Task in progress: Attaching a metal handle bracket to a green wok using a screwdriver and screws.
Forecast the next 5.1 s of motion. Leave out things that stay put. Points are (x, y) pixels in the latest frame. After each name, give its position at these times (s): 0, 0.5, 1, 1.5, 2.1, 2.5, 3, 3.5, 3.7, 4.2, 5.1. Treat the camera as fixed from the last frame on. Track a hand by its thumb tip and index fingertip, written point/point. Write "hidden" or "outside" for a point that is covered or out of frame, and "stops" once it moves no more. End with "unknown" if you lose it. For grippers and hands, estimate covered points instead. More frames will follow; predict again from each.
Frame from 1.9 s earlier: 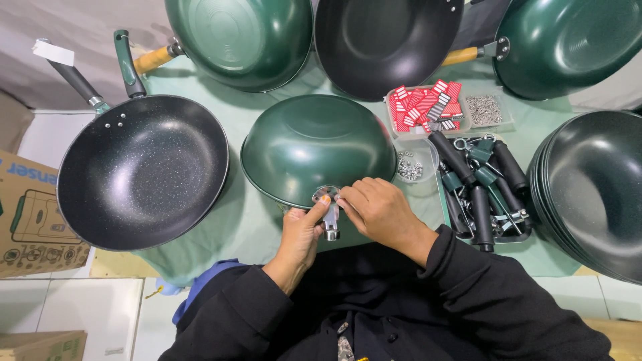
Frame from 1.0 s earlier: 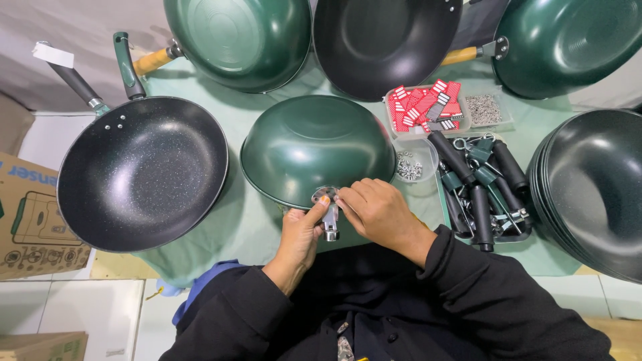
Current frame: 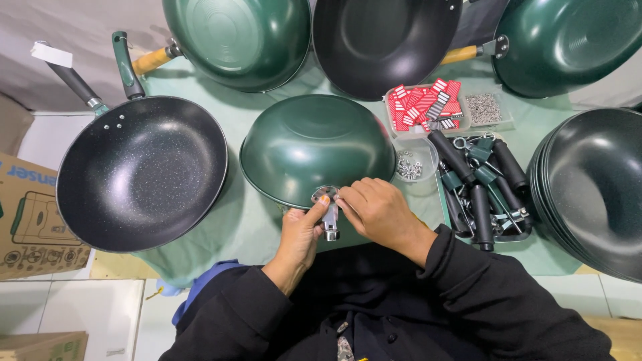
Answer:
right hand: (339, 201)/(343, 197) (342, 201)/(337, 196) (338, 200)/(341, 196) (339, 199)/(343, 197) (343, 198)/(338, 195) (339, 200)/(341, 195) (338, 200)/(344, 198) (344, 192)/(346, 189) (397, 141)/(396, 140) (410, 155)/(406, 153) (409, 153)/(406, 154)

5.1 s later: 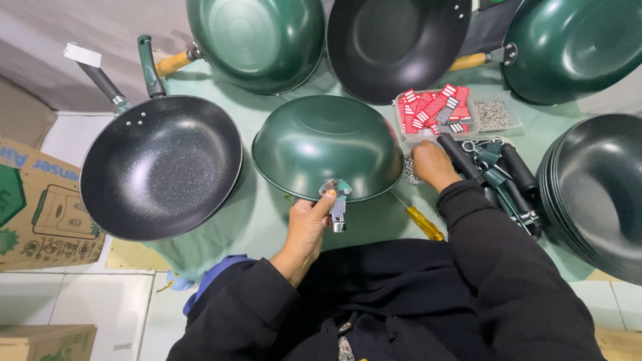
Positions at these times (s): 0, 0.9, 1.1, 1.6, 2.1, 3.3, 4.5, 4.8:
left hand: (335, 194)/(334, 192) (335, 188)/(333, 187) (334, 189)/(333, 186) (336, 188)/(333, 184) (333, 188)/(331, 187) (333, 189)/(331, 186) (339, 180)/(335, 174) (339, 181)/(335, 175)
right hand: (419, 158)/(416, 160) (382, 211)/(373, 212) (355, 247)/(352, 248) (322, 198)/(322, 187) (338, 188)/(332, 172) (347, 188)/(338, 169) (331, 192)/(340, 174) (331, 192)/(341, 173)

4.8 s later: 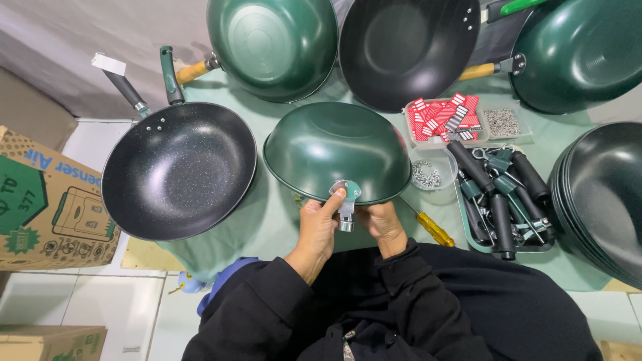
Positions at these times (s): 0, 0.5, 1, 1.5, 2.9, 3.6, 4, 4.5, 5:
right hand: (339, 202)/(349, 183) (341, 196)/(353, 181) (363, 219)/(358, 211) (454, 207)/(449, 197) (419, 175)/(419, 174) (435, 142)/(427, 140) (406, 149)/(402, 142) (357, 186)/(356, 185) (355, 186)/(356, 183)

